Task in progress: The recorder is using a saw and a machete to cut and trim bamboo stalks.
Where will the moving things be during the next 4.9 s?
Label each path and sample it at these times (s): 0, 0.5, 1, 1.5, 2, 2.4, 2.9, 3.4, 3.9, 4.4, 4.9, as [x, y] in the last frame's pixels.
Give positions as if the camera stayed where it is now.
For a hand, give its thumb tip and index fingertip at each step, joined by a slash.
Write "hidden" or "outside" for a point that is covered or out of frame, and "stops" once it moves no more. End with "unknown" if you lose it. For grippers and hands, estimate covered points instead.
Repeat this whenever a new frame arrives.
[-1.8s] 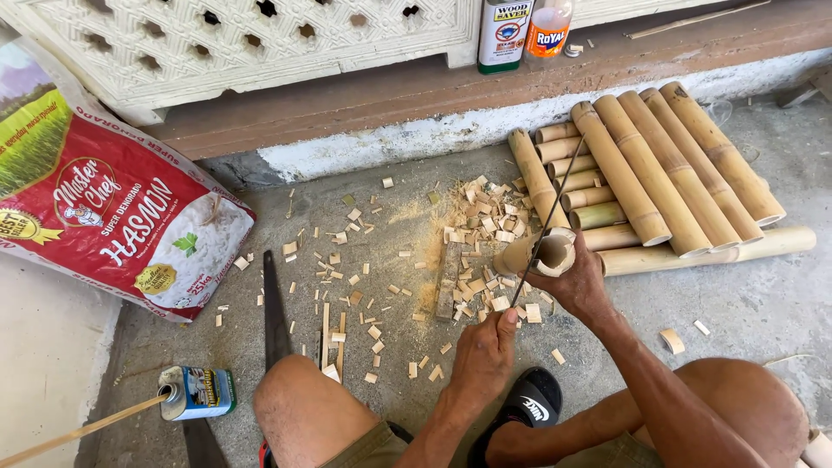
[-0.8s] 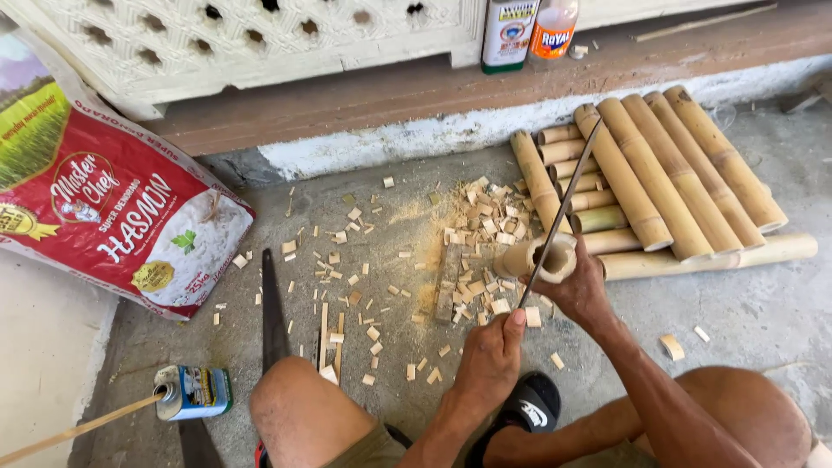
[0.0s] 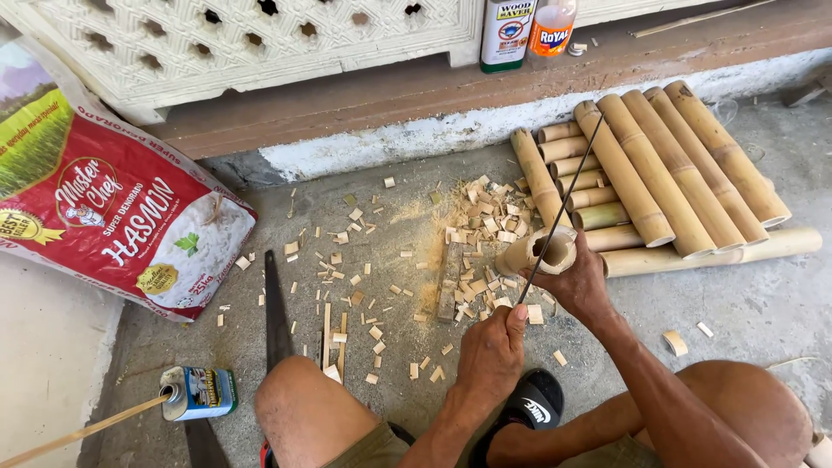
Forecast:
machete with wooden handle: [549, 238] [548, 237] [541, 242] [536, 234] [530, 242] [526, 259] [510, 255] [518, 258] [505, 253] [509, 253] [528, 275]
short bamboo tube with notched end: [537, 254] [537, 252] [529, 249] [529, 249] [554, 237] [553, 242] [554, 242] [553, 243] [551, 235] [551, 245] [548, 249]
left hand: [522, 311]/[519, 336] [523, 310]/[518, 333] [525, 305]/[520, 331] [525, 302]/[512, 321] [522, 324]/[536, 344] [516, 333]/[527, 361] [505, 331]/[519, 360] [507, 338]/[518, 366] [504, 340]/[514, 369] [501, 330]/[515, 361] [512, 338]/[524, 371]
right hand: [522, 273]/[556, 238] [520, 274]/[554, 238] [556, 67]/[564, 20] [591, 207]/[588, 186] [551, 255]/[579, 220] [552, 255]/[581, 221] [549, 253]/[581, 218] [546, 253]/[581, 216] [545, 252]/[581, 213] [539, 261]/[574, 223] [535, 266]/[567, 227]

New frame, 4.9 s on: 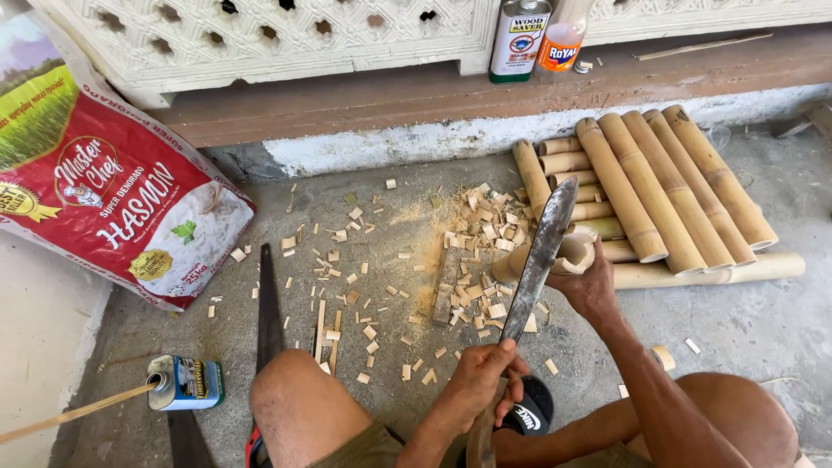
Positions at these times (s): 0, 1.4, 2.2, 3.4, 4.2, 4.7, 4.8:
machete with wooden handle: [532, 282] [550, 258] [554, 284] [426, 319] [414, 325] [397, 339] [398, 340]
short bamboo tube with notched end: [553, 259] [537, 269] [542, 273] [573, 193] [602, 155] [578, 185] [584, 177]
left hand: [513, 343]/[522, 377] [523, 326]/[512, 349] [530, 345]/[523, 371] [445, 363]/[452, 386] [437, 363]/[444, 382] [425, 374]/[432, 397] [425, 379]/[432, 401]
right hand: [537, 276]/[570, 240] [618, 169]/[627, 132] [570, 258]/[539, 270] [573, 231]/[582, 181] [546, 202]/[621, 148] [566, 198]/[661, 128] [574, 188]/[668, 120]

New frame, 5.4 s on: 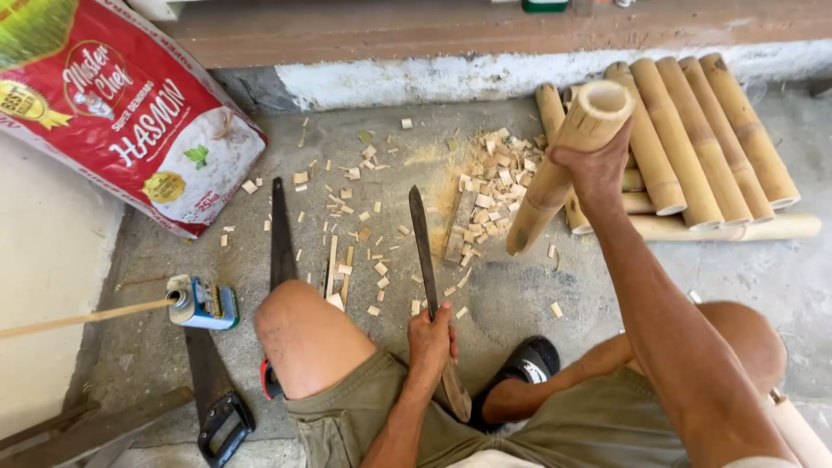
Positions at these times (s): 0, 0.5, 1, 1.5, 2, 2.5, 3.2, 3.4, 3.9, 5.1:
machete with wooden handle: [426, 270] [485, 233] [616, 174] [641, 156] [591, 191] [583, 191] [587, 187] [583, 187] [523, 215] [583, 204]
short bamboo tube with notched end: [567, 159] [585, 182] [593, 200] [585, 203] [587, 205] [592, 203] stops
left hand: [449, 304]/[450, 322] [490, 299]/[488, 309] [571, 253]/[558, 276] [583, 254]/[574, 272] [553, 264]/[541, 298] [549, 257]/[543, 286] [548, 256]/[543, 287] [547, 253]/[545, 287] [513, 253]/[529, 285] [544, 262]/[551, 300]
right hand: [551, 150]/[605, 104] [571, 188]/[616, 150] [571, 216]/[612, 182] [562, 223]/[597, 188] [565, 223]/[601, 191] [563, 223]/[598, 189] [565, 220]/[598, 189] [564, 223]/[604, 188] [586, 217]/[604, 193] [575, 220]/[596, 192]

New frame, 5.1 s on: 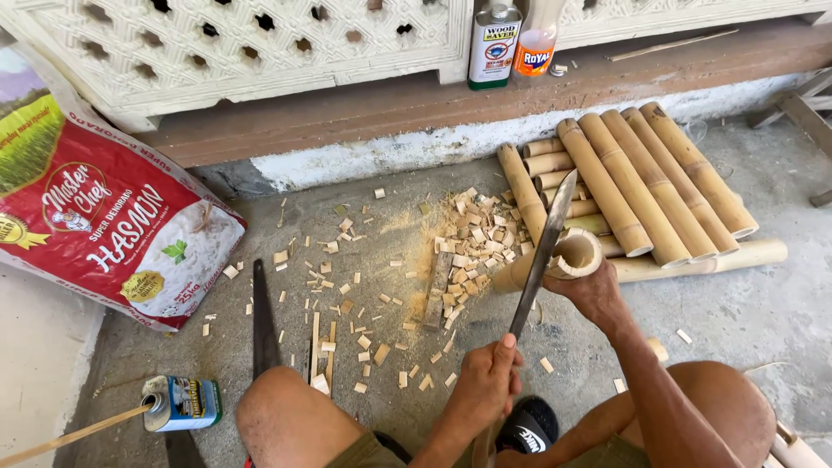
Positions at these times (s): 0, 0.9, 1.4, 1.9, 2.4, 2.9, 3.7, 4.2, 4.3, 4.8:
machete with wooden handle: [538, 270] [572, 226] [568, 220] [548, 249] [543, 253] [553, 238] [531, 249] [517, 246] [528, 243] [524, 249]
short bamboo tube with notched end: [551, 263] [544, 262] [545, 262] [543, 263] [544, 265] [541, 264] [531, 247] [531, 247] [539, 249] [564, 243]
left hand: [509, 332]/[523, 368] [533, 325]/[529, 348] [532, 321]/[530, 347] [523, 316]/[517, 347] [517, 321]/[515, 352] [524, 323]/[517, 348] [515, 310]/[508, 336] [526, 306]/[514, 327] [535, 310]/[523, 328] [521, 335]/[524, 351]
right hand: [540, 281]/[555, 252] [525, 284]/[555, 245] [523, 282]/[551, 244] [522, 286]/[551, 248] [520, 289]/[551, 248] [521, 286]/[550, 247] [511, 140]/[501, 110] [552, 268]/[558, 216] [522, 278]/[542, 236] [553, 264]/[570, 234]

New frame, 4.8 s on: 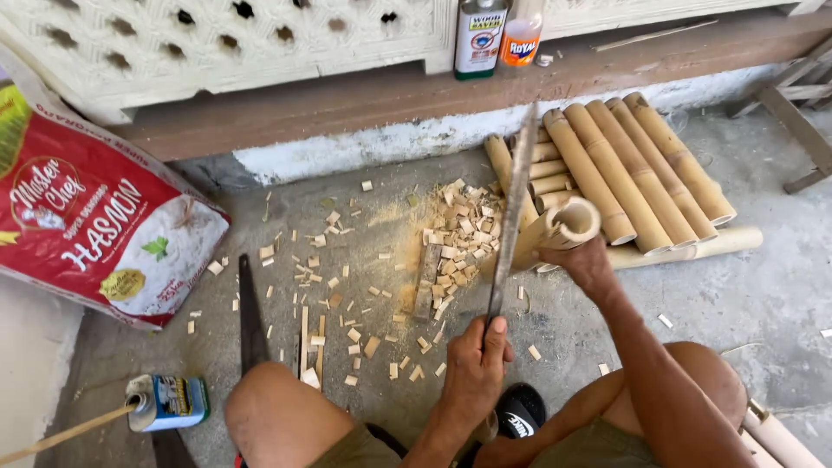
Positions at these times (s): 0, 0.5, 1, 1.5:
machete with wooden handle: [507, 241] [519, 264] [511, 254] [507, 262]
left hand: [504, 324]/[506, 340] [505, 331]/[517, 358] [500, 331]/[510, 356] [498, 333]/[509, 359]

